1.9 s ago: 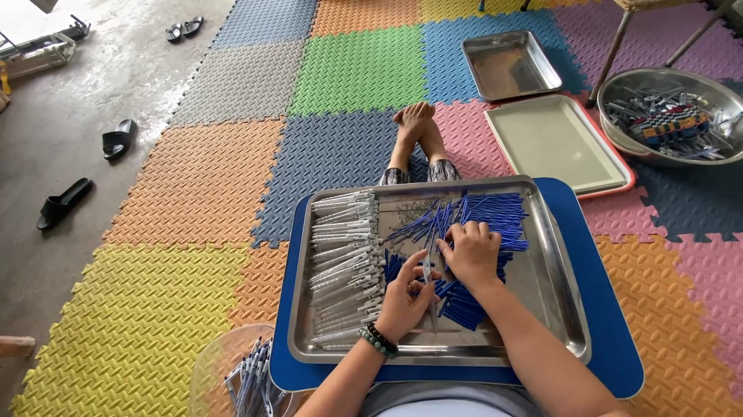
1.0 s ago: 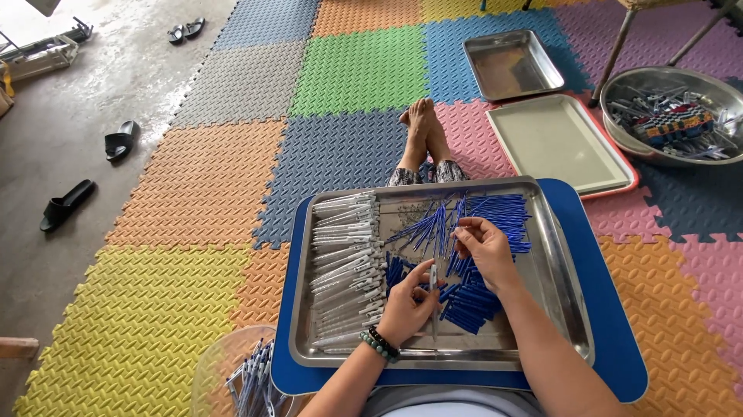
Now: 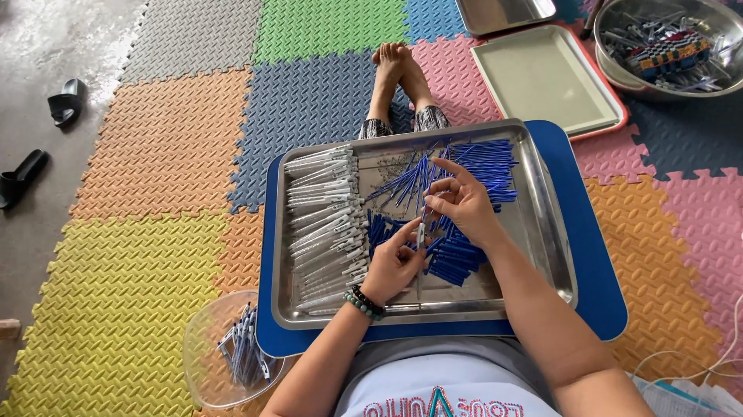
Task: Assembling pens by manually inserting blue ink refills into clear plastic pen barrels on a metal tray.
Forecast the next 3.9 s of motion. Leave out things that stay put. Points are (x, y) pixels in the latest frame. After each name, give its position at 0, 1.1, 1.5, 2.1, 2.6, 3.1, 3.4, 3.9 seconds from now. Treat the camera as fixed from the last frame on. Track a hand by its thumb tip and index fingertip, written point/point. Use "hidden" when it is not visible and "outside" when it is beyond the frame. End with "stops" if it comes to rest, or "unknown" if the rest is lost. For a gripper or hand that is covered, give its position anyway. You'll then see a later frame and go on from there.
short blue pen plunger: hidden hidden hidden hidden (426, 218) (429, 199) (425, 209) (422, 207)
left hand: (422, 254)/(420, 218) (405, 236)/(392, 203) (409, 237)/(398, 207) (411, 241)/(401, 209) (410, 243)/(405, 212) (417, 249)/(417, 217) (419, 250)/(421, 219) (417, 244)/(419, 221)
right hand: (428, 204)/(437, 158) (448, 211)/(453, 201) (438, 217)/(442, 210) (426, 227)/(433, 221) (421, 209)/(421, 209) (424, 208)/(425, 186) (430, 197)/(428, 187) (425, 198)/(422, 196)

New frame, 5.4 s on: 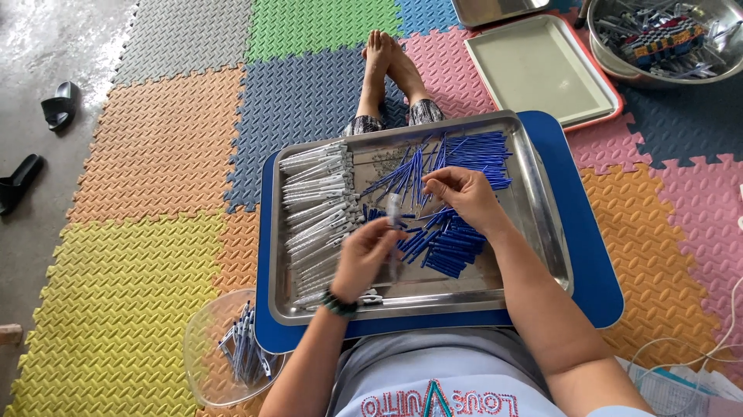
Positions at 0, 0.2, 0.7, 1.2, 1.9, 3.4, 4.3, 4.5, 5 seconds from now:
clear pen barrel with white clip: (394, 229) (259, 226) hidden hidden hidden hidden hidden hidden hidden
clear pen barrel with white clip: hidden hidden hidden (322, 214) (419, 215) (419, 220) (422, 225) (425, 225) (397, 210)
thin blue ink refill: hidden hidden hidden hidden hidden (445, 166) (445, 174) (444, 181) hidden
left hand: (392, 232)/(396, 220) (270, 233)/(266, 222) (236, 282)/(233, 277) (317, 227)/(319, 217) (415, 227)/(419, 214) (416, 226)/(420, 212) (417, 234)/(425, 222) (418, 236)/(427, 223) (393, 215)/(400, 201)
right hand: (428, 182)/(424, 179) (438, 194)/(447, 192) (438, 204)/(446, 201) (434, 206)/(435, 200) (433, 177)/(432, 165) (443, 168)/(441, 166) (455, 162)/(455, 136) (450, 164)/(458, 146) (409, 208)/(409, 202)

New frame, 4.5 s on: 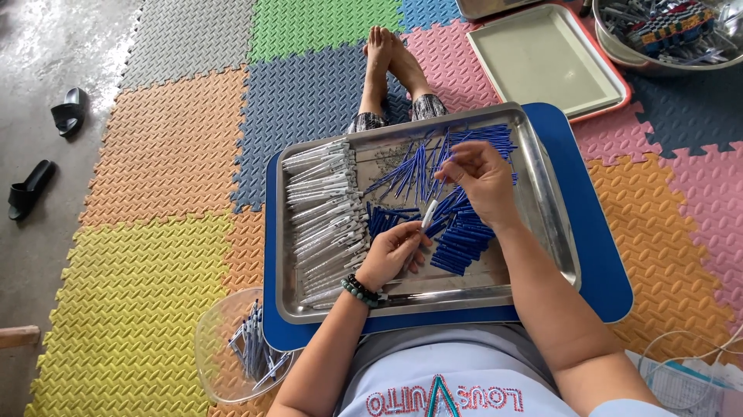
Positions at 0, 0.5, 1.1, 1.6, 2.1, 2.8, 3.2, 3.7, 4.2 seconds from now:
clear pen barrel with white clip: (423, 227) (395, 212) (396, 216) (384, 210) (396, 215) (412, 222) stops
short blue pen plunger: hidden hidden hidden (405, 215) (407, 201) (419, 179) (428, 179) (428, 182) (428, 187)
left hand: (416, 237)/(425, 224) (390, 217)/(397, 203) (393, 221)/(399, 206) (380, 217)/(384, 203) (393, 222)/(397, 207) (409, 230)/(413, 217) (410, 232)/(414, 218) stops
right hand: (445, 166)/(453, 147) (406, 210)/(407, 204) (408, 214)/(406, 210) (407, 211)/(406, 211) (411, 196)/(411, 195) (422, 186)/(422, 159) (422, 184)/(424, 155) (425, 181)/(426, 161) (431, 176)/(428, 165)

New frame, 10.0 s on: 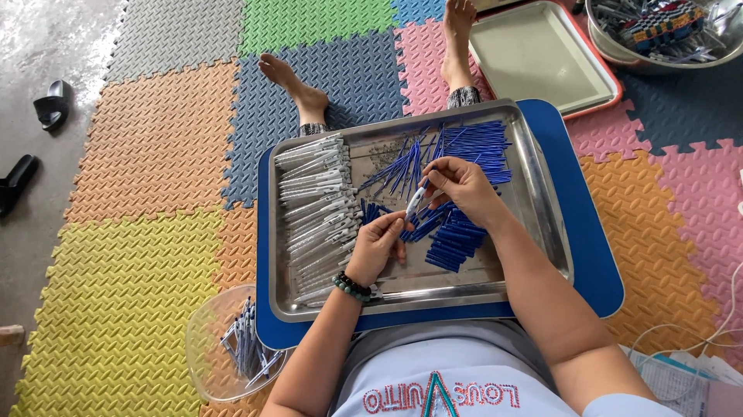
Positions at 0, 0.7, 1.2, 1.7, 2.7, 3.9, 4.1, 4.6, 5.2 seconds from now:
left hand: (399, 221)/(406, 211) (399, 220)/(405, 211) (401, 225)/(408, 217) (401, 225)/(409, 219) (403, 223)/(411, 218) (394, 226)/(401, 222) (393, 225)/(399, 219) (329, 232)/(336, 221) (254, 275)/(265, 276)
right hand: (430, 172)/(425, 170) (426, 175)/(427, 178) (422, 186)/(420, 189) (426, 179)/(422, 186) (425, 179)/(421, 187) (425, 187)/(425, 196) (424, 183)/(426, 197) (443, 174)/(437, 172) (583, 212)/(591, 189)

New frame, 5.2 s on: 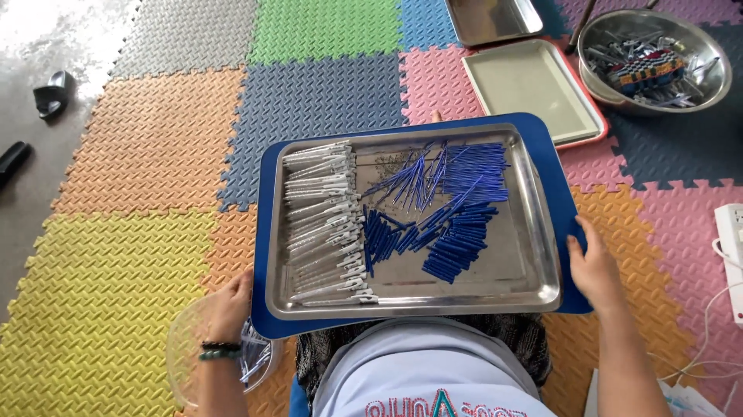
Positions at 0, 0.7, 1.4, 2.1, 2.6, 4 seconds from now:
clear pen barrel with white clip: hidden hidden hidden (407, 227) (414, 243) (414, 247)
left hand: (245, 274)/(256, 275) (260, 264)/(245, 244) (323, 226)/(322, 220) (406, 236)/(398, 203) (413, 246)/(411, 213) (418, 251)/(412, 212)
right hand: (572, 237)/(580, 217) (570, 227)/(586, 202) (437, 216)/(438, 211) (416, 210)/(413, 200) (414, 214)/(416, 207) (431, 159)/(436, 160)

